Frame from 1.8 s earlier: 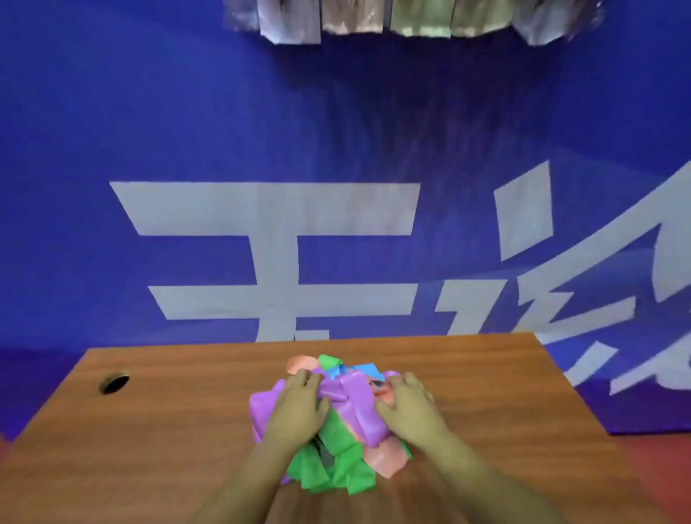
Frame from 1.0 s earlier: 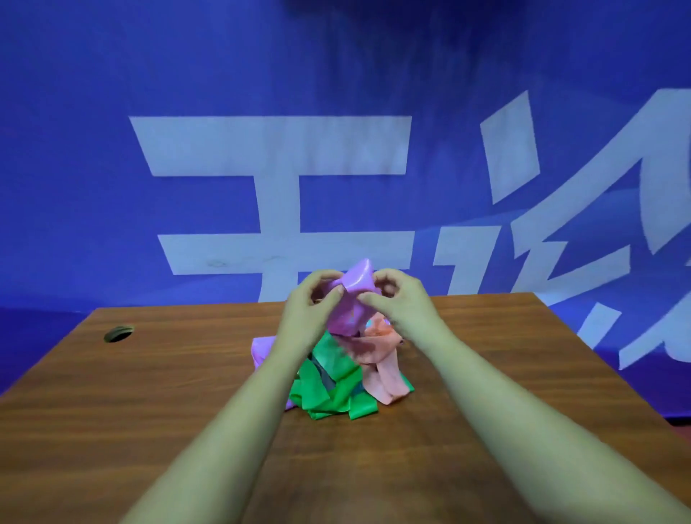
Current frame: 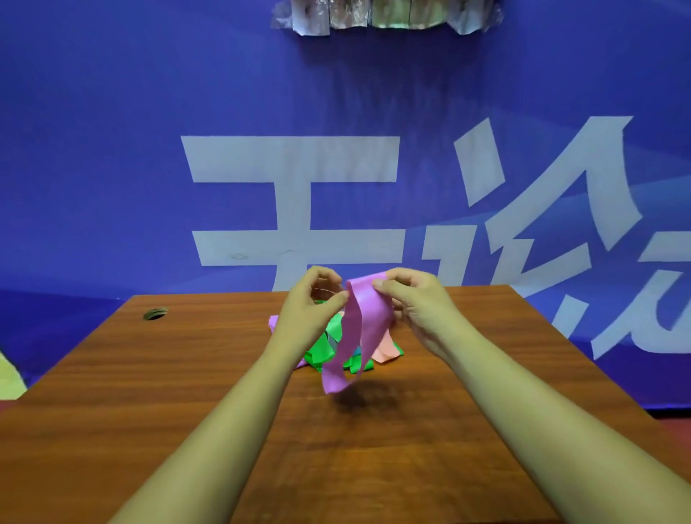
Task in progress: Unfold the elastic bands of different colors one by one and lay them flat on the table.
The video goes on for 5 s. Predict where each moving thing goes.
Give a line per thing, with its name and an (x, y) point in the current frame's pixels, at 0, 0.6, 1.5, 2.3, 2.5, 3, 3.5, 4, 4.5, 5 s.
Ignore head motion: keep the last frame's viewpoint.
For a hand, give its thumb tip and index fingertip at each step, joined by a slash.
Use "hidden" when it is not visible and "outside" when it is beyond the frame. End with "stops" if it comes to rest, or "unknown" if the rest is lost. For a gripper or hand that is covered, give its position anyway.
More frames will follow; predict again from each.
purple elastic band: (362, 322) (343, 373) (351, 379) (339, 403) stops
green elastic band: (322, 346) (322, 346) (322, 346) (322, 346) (322, 346) (324, 327) (326, 322) (343, 328) (373, 366) (361, 412)
left hand: (344, 293)/(342, 287) (344, 300)/(347, 301) (283, 393)/(283, 393) (268, 401)/(267, 395) (262, 403)/(258, 394) (303, 360)/(310, 343) (310, 321)/(316, 314) (321, 269)/(329, 265) (343, 315)/(346, 301) (356, 343)/(359, 332)
right hand: (373, 283)/(370, 287) (352, 302)/(352, 301) (430, 355)/(428, 356) (410, 399)/(403, 390) (411, 393)/(408, 380) (329, 361)/(323, 343) (334, 320)/(330, 315) (350, 267)/(348, 257) (360, 290)/(359, 279) (368, 340)/(366, 339)

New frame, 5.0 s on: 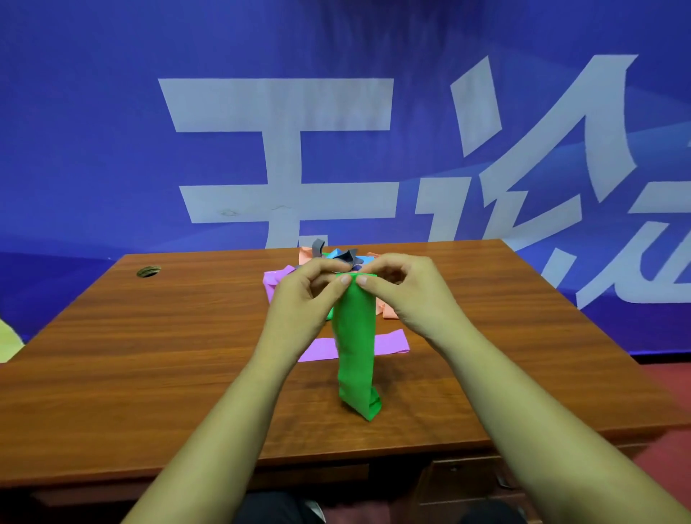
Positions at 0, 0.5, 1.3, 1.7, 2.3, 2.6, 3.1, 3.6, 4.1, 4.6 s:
green elastic band: (355, 344) (355, 289) (344, 323) (333, 366) (333, 372) stops
gray elastic band: (317, 294) (317, 294) (317, 294) (317, 294) (317, 294) (317, 294) (317, 294) (316, 292) (319, 253) (344, 284)
left hand: (349, 280)/(352, 269) (361, 315)/(364, 311) (279, 351)/(279, 340) (252, 372)/(253, 359) (259, 374)/(257, 362) (256, 375)/(247, 363) (286, 313)/(283, 308) (298, 306)/(294, 304) (297, 238)/(292, 239) (334, 271)/(324, 280)
right hand: (362, 277)/(360, 277) (378, 199)/(374, 205) (429, 294)/(424, 294) (419, 351)/(416, 352) (417, 364)/(412, 358) (418, 367)/(415, 359) (361, 312)/(362, 299) (315, 316)/(317, 317) (331, 245)/(331, 239) (348, 262)/(341, 260)

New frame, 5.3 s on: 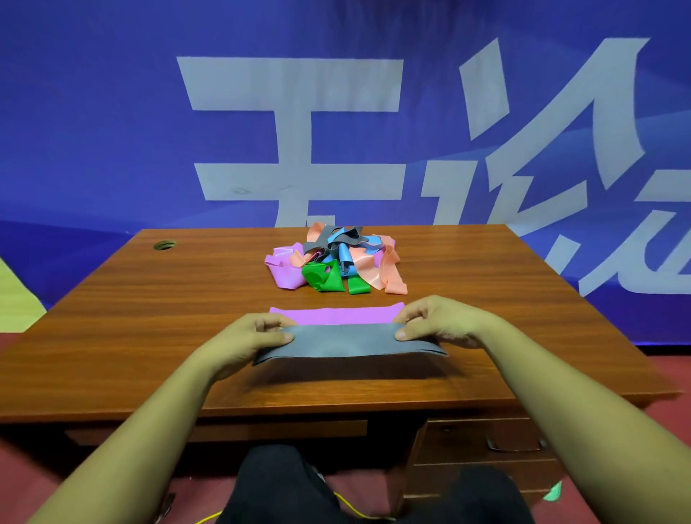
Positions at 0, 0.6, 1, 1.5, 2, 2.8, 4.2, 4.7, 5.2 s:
gray elastic band: (345, 341) (341, 362) (341, 371) stops
salmon pink elastic band: (392, 270) (392, 270) (392, 270) (392, 270) (392, 270) (418, 220) (419, 254) (431, 254) (427, 263)
left hand: (298, 340)/(301, 334) (268, 358)/(270, 357) (267, 365)/(266, 356) (263, 343)/(263, 334) (356, 276)/(360, 266) (383, 206)/(385, 207) (413, 193)/(416, 187) (426, 281)/(430, 272) (375, 305)/(376, 306)
right hand: (399, 340)/(393, 335) (411, 357)/(406, 345) (412, 361)/(409, 353) (413, 336)/(410, 325) (392, 283)/(397, 272) (415, 189)/(417, 195) (424, 219)/(418, 221) (440, 173)/(436, 181) (494, 222)/(490, 222)

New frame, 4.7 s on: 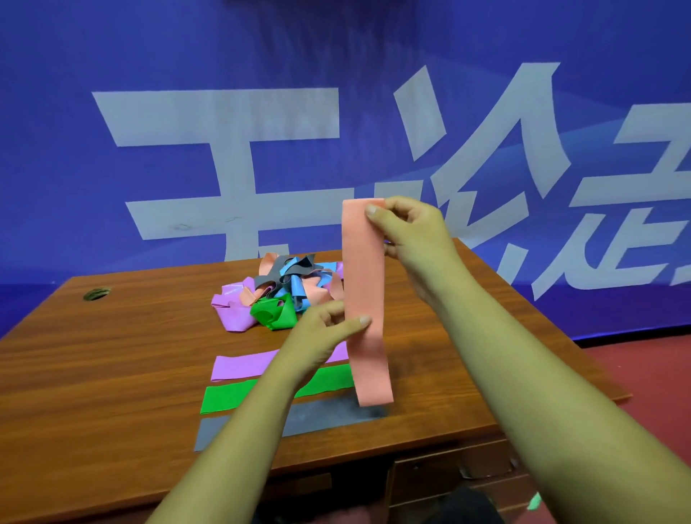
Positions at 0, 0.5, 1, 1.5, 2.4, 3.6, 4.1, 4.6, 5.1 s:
salmon pink elastic band: (365, 300) (369, 301) (402, 336) (445, 332) (450, 335) stops
salmon pink elastic band: (320, 290) (320, 290) (320, 290) (320, 290) (320, 290) (336, 242) (345, 271) (332, 268) (350, 285)
left hand: (371, 320)/(374, 309) (323, 349)/(326, 347) (341, 338)/(341, 338) (382, 332)/(384, 331) (320, 307)/(316, 297) (340, 224)/(340, 224) (335, 194)/(344, 195) (326, 194)/(335, 197) (343, 222)/(347, 227)
right hand: (369, 208)/(366, 218) (437, 248)/(433, 248) (481, 316)/(479, 315) (517, 323)/(510, 322) (390, 302)/(395, 296) (343, 198)/(342, 198) (355, 179)/(361, 197) (339, 195)/(338, 198) (341, 202)/(345, 211)

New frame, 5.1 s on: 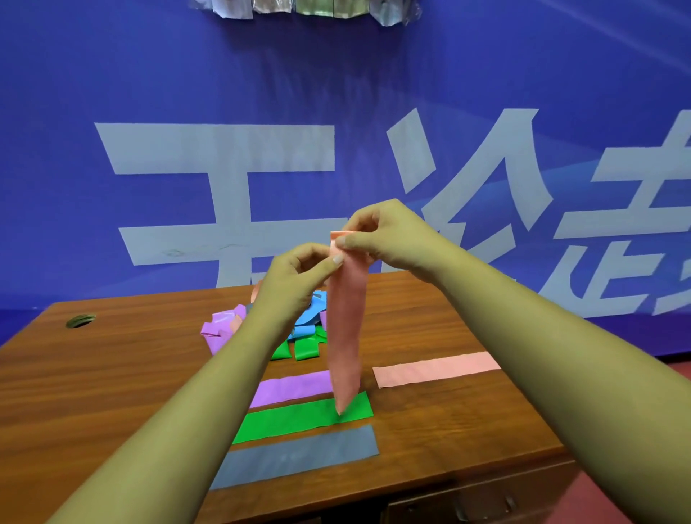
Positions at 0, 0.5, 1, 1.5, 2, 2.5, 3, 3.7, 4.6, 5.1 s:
salmon pink elastic band: (345, 319) (350, 316) (380, 316) (409, 339) (442, 359) (441, 365) (435, 366) stops
green elastic band: (308, 347) (308, 347) (308, 347) (308, 347) (308, 347) (308, 347) (308, 347) (314, 337) (328, 300) (344, 314)
left hand: (340, 257)/(343, 261) (339, 343)/(328, 361) (320, 342)/(318, 341) (343, 347)/(340, 340) (382, 359)/(374, 364) (383, 372)/(379, 364) (314, 343)/(309, 334) (302, 350)/(300, 337) (313, 316)/(309, 316) (289, 307)/(294, 303)
right hand: (338, 238)/(342, 246) (397, 233)/(398, 238) (448, 278)/(451, 281) (477, 315)/(480, 320) (500, 340)/(503, 347) (498, 349)/(502, 352) (404, 333)/(406, 326) (336, 333)/(335, 332) (352, 242)/(351, 244) (390, 265)/(398, 275)

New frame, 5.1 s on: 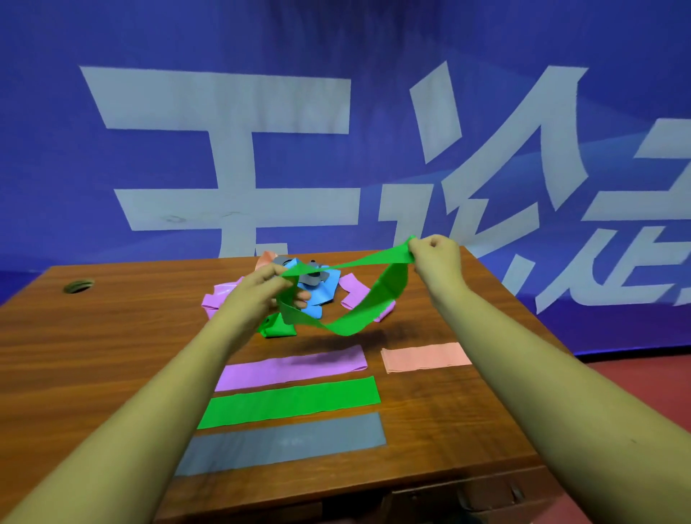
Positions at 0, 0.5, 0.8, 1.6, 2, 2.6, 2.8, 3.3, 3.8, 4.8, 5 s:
green elastic band: (356, 297) (364, 310) (363, 307) (344, 320) (359, 273) (336, 285) (319, 303) (291, 377) (287, 403) stops
left hand: (295, 285)/(300, 281) (319, 287)/(329, 286) (322, 287)/(323, 292) (353, 244)/(355, 245) (351, 323)/(352, 321) (259, 317)/(268, 309) (241, 329)/(246, 315) (200, 383)/(201, 382) (195, 397)/(191, 405) (222, 348)/(222, 349) (244, 327)/(244, 316)
right hand: (409, 244)/(418, 255) (420, 259)/(429, 269) (421, 261)/(424, 270) (362, 238)/(360, 245) (387, 198)/(379, 201) (425, 244)/(419, 244) (412, 271)/(408, 270) (381, 348)/(381, 348) (373, 374)/(375, 378) (334, 339)/(340, 325) (302, 327)/(306, 311)

